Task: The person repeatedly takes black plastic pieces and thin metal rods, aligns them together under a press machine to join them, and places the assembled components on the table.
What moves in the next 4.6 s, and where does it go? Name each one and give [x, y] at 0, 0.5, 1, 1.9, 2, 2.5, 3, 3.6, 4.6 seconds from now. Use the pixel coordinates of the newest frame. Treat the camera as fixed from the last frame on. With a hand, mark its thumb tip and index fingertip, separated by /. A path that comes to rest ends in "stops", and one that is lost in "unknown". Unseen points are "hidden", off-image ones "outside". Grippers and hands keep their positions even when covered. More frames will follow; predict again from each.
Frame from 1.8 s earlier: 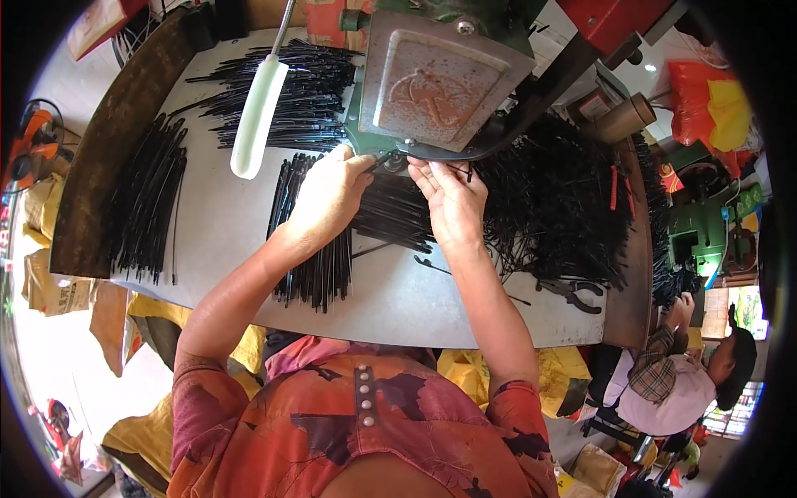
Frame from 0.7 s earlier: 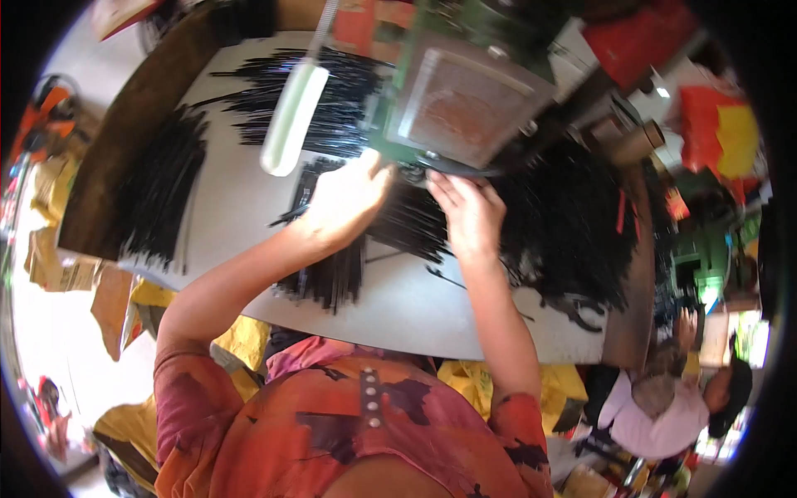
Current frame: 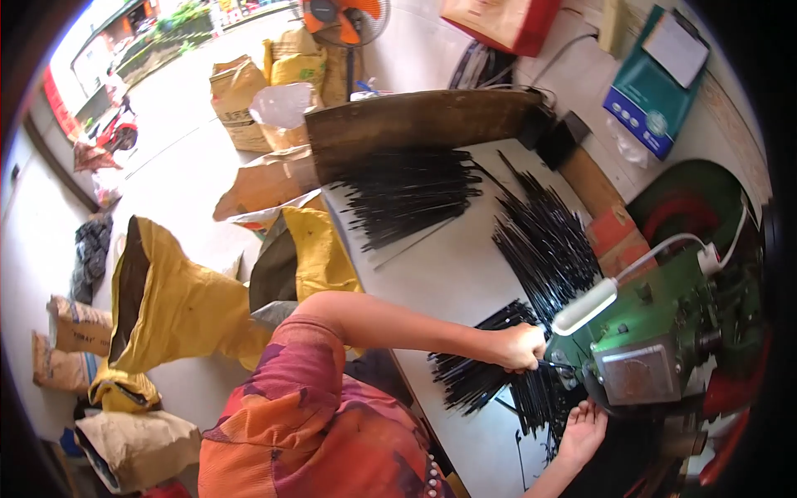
black folding umbrella rib: [536, 361] hidden hidden hidden hidden [534, 367] [531, 343] [532, 348] [545, 337]
thin metal rod with black tip: hidden hidden hidden [520, 447] [520, 445] [544, 441] [554, 411] [552, 409] [549, 384]
left hand: [532, 366]/[529, 367] [528, 392]/[526, 393] [536, 395]/[532, 395] [529, 416]/[527, 412] [528, 415]/[528, 410] [534, 379]/[546, 371] [535, 348]/[541, 344] [535, 354]/[542, 349] [532, 342]/[547, 340]
right hand: [605, 408]/[598, 400] [600, 410]/[592, 407] [589, 428]/[584, 425] [529, 430]/[529, 428] [529, 426]/[529, 426] [560, 418]/[555, 425] [570, 385]/[558, 391] [571, 379]/[560, 390] [558, 368]/[549, 381]

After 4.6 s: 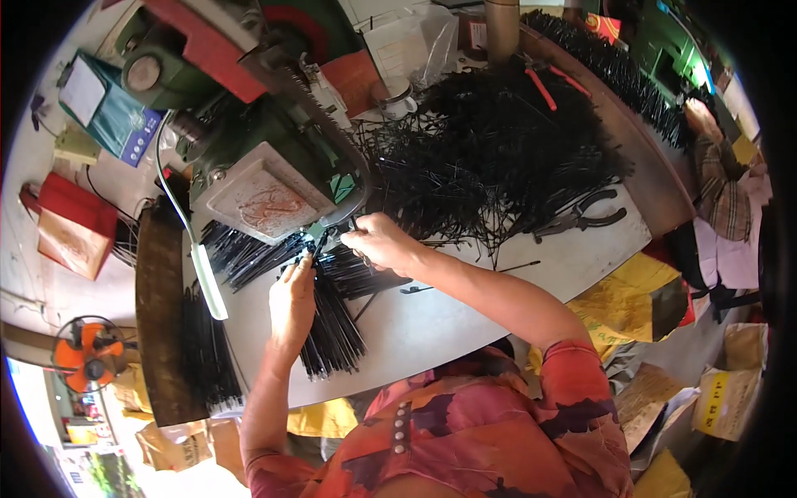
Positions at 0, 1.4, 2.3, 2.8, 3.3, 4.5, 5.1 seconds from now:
black folding umbrella rib: [308, 258] [315, 280] [307, 278] hidden hidden [329, 284] [331, 288]
thin metal rod with black tip: [361, 249] hidden hidden hidden hidden [412, 266] [412, 257]
left hand: [311, 272]/[310, 256] [317, 285]/[323, 291] [317, 272]/[301, 254] [311, 233]/[325, 239] [323, 229]/[336, 235] [336, 263]/[338, 261] [335, 265]/[334, 245]
right hand: [343, 239]/[356, 249] [335, 240]/[345, 247] [362, 218]/[357, 224] [377, 195]/[371, 196] [383, 198]/[373, 201] [354, 233]/[358, 235] [348, 227]/[352, 237]

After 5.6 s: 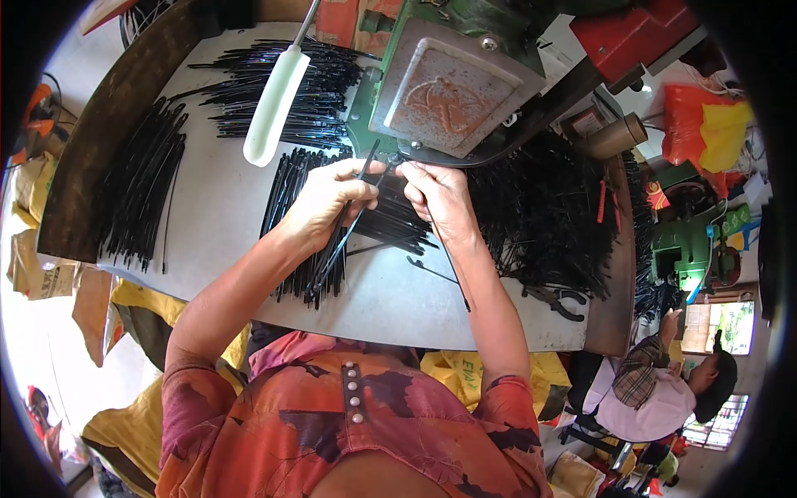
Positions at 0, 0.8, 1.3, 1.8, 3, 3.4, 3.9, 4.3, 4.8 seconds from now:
black folding umbrella rib: [349, 207] [357, 205] [357, 202] [355, 201] [350, 201] [347, 201] [230, 203] [203, 196] [203, 196]
thin metal rod with black tip: [440, 239] [403, 249] [389, 245] [386, 243] [379, 242] [370, 243] [277, 225] [208, 214] [208, 214]
thin metal rod with black tip: hidden hidden hidden hidden hidden hidden [457, 240] [471, 238] [434, 170]
left hand: [375, 189]/[381, 168] [381, 186]/[371, 193] [384, 182]/[374, 184] [389, 181]/[377, 177] [384, 179]/[374, 174] [381, 177]/[369, 172] [303, 188]/[299, 179] [376, 245]/[371, 242] [358, 181]/[363, 173]
right hand: [407, 165]/[398, 175] [402, 168]/[396, 180] [400, 165]/[393, 180] [399, 166]/[392, 178] [399, 162]/[390, 177] [471, 194]/[465, 200] [482, 244]/[478, 240] [468, 206]/[467, 209] [434, 164]/[428, 163]

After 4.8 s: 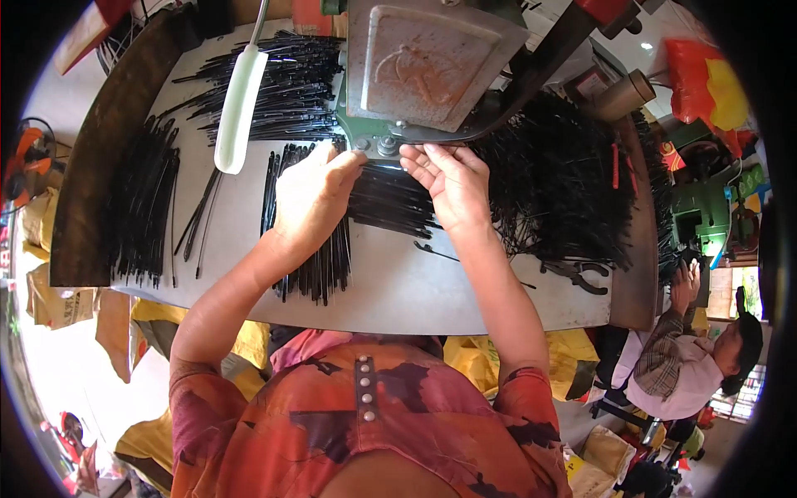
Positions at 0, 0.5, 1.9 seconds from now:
black folding umbrella rib: [349, 168] [361, 161] [370, 151]
left hand: [353, 169]/[358, 160] [366, 164]/[370, 150] [370, 151]/[378, 139]

